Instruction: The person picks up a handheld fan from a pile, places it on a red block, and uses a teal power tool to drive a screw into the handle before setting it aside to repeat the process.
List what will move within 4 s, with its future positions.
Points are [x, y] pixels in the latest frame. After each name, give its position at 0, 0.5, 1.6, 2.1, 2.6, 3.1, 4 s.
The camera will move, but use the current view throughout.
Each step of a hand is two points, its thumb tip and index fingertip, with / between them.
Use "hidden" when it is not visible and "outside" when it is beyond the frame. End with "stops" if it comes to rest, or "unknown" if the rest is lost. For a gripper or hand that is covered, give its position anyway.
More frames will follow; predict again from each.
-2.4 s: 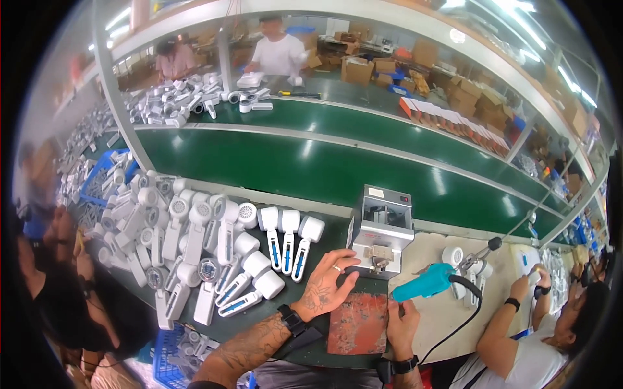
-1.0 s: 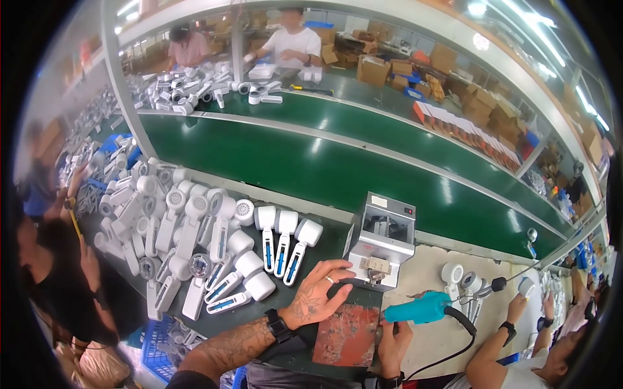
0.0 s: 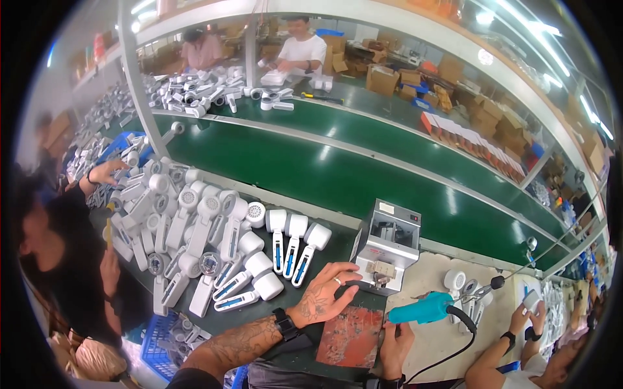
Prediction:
teal electric screwdriver: [422, 309] [426, 315] [463, 350] [469, 355] [448, 344] [459, 358] [431, 319]
white handheld fan: [455, 284] [455, 284] [455, 284] [456, 285] [402, 313] [391, 331] [373, 321]
left hand: [353, 287]/[359, 277] [353, 287]/[359, 277] [445, 306]/[439, 295] [454, 296]/[445, 285] [386, 325]/[392, 313] [381, 334]/[383, 320] [371, 331]/[376, 316]
right hand: [391, 322]/[387, 323] [391, 323]/[390, 323] [441, 352]/[456, 337] [445, 355]/[457, 343] [438, 351]/[443, 329] [455, 356]/[443, 346] [433, 328]/[412, 294]

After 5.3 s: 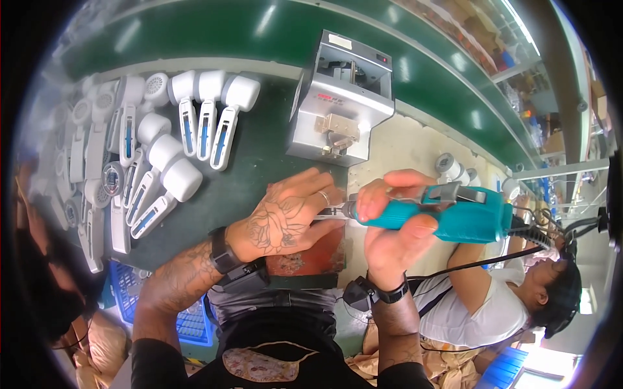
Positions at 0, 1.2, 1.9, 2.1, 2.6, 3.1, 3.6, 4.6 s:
teal electric screwdriver: [438, 214] [438, 215] [444, 220] [463, 216] [421, 107] [450, 179] [433, 177] [450, 175]
white handheld fan: [337, 212] [335, 222] [338, 219] [344, 225] [340, 207] [344, 209] stops
left hand: [331, 225]/[337, 200] [337, 231]/[329, 215] [336, 229]/[339, 207] [334, 231]/[336, 210] [332, 225]/[340, 196] stops
right hand: [443, 237]/[394, 175] [440, 235]/[381, 158] [433, 237]/[382, 171] [487, 227]/[416, 184] [399, 91]/[370, 91] [447, 177]/[399, 151] [416, 178]/[386, 165] [423, 163]/[388, 149]

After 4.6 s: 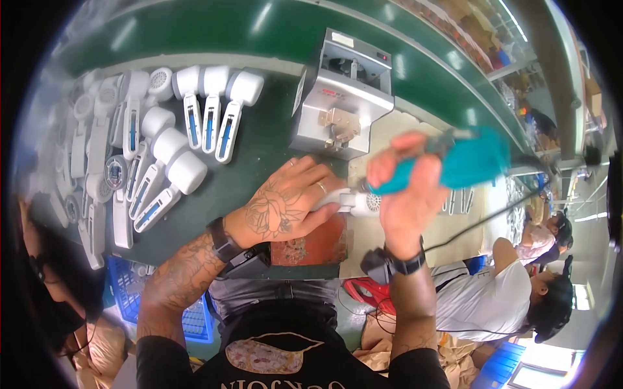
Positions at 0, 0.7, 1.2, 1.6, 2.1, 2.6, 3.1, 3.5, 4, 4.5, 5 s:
teal electric screwdriver: [446, 164] [435, 196] [460, 246] [443, 266] [440, 284] [424, 292] [453, 263] [472, 166] [407, 114] [434, 182] [428, 179]
white handheld fan: [346, 201] [343, 200] [360, 228] [73, 110] [75, 87] hidden hidden hidden hidden hidden hidden
white handheld fan: [443, 167] [443, 167] [443, 167] [443, 167] [443, 167] [442, 173] [405, 195] [355, 213] [337, 209] [342, 211] [343, 210]
left hand: [329, 207]/[338, 186] [329, 209]/[341, 186] [326, 225]/[344, 211] [76, 138]/[68, 124] [84, 87]/[75, 65] [446, 188]/[428, 176] [391, 197]/[386, 183] [337, 221]/[346, 197] [332, 223]/[338, 194] stops
right hand: [421, 152]/[387, 141] [412, 199]/[385, 184] [474, 251]/[444, 219] [440, 278]/[418, 258] [415, 276]/[411, 262] [408, 314]/[393, 272] [434, 262]/[428, 241] [468, 156]/[431, 134] [389, 107]/[366, 107] [418, 187]/[388, 164] [408, 176]/[383, 169]

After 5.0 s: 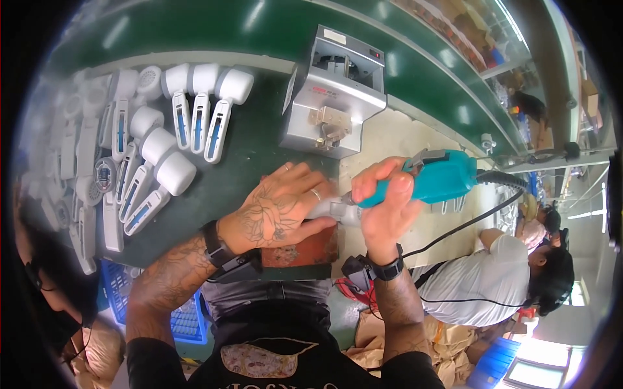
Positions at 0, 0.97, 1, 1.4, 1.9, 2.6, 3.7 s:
teal electric screwdriver: [423, 181] [436, 207] [434, 207] [424, 211] [466, 250] [435, 259] [488, 285]
white handheld fan: [336, 210] [338, 206] [338, 206] [336, 207] [345, 247] [64, 117] hidden
left hand: [326, 221]/[331, 192] [325, 215]/[332, 193] [324, 215]/[331, 192] [325, 216]/[334, 192] [316, 248]/[326, 229] [69, 138]/[60, 120] [443, 231]/[456, 204]
right hand: [404, 178]/[377, 169] [431, 208]/[394, 176] [428, 208]/[392, 178] [406, 213]/[383, 194] [483, 250]/[453, 224] [442, 274]/[413, 235] [484, 288]/[470, 260]

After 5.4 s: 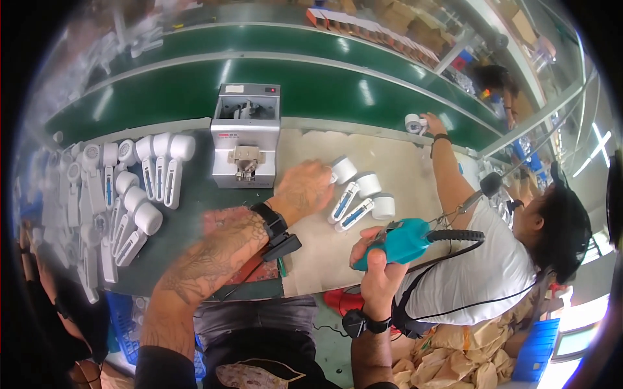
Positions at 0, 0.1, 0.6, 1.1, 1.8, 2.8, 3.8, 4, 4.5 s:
teal electric screwdriver: [397, 244] [395, 243] [341, 183] [273, 115] [302, 162] [274, 119] [305, 188] [310, 185] [364, 239]
white handheld fan: [336, 173] [328, 187] [263, 222] [247, 215] [248, 214] [244, 215] [250, 216] [248, 213] [138, 223]
left hand: [330, 188]/[325, 172] [319, 201]/[317, 184] [265, 233]/[264, 218] [264, 237]/[265, 210] [264, 235]/[264, 210] [258, 233]/[265, 208] [258, 230]/[266, 209] [259, 228]/[267, 204] [144, 241]/[130, 218]
right hand: [376, 251]/[367, 232] [378, 250]/[367, 228] [338, 189]/[309, 159] [248, 116]/[248, 121] [275, 168]/[282, 160] [247, 120]/[250, 123] [274, 200]/[277, 194] [281, 197]/[281, 193] [425, 238]/[377, 211]

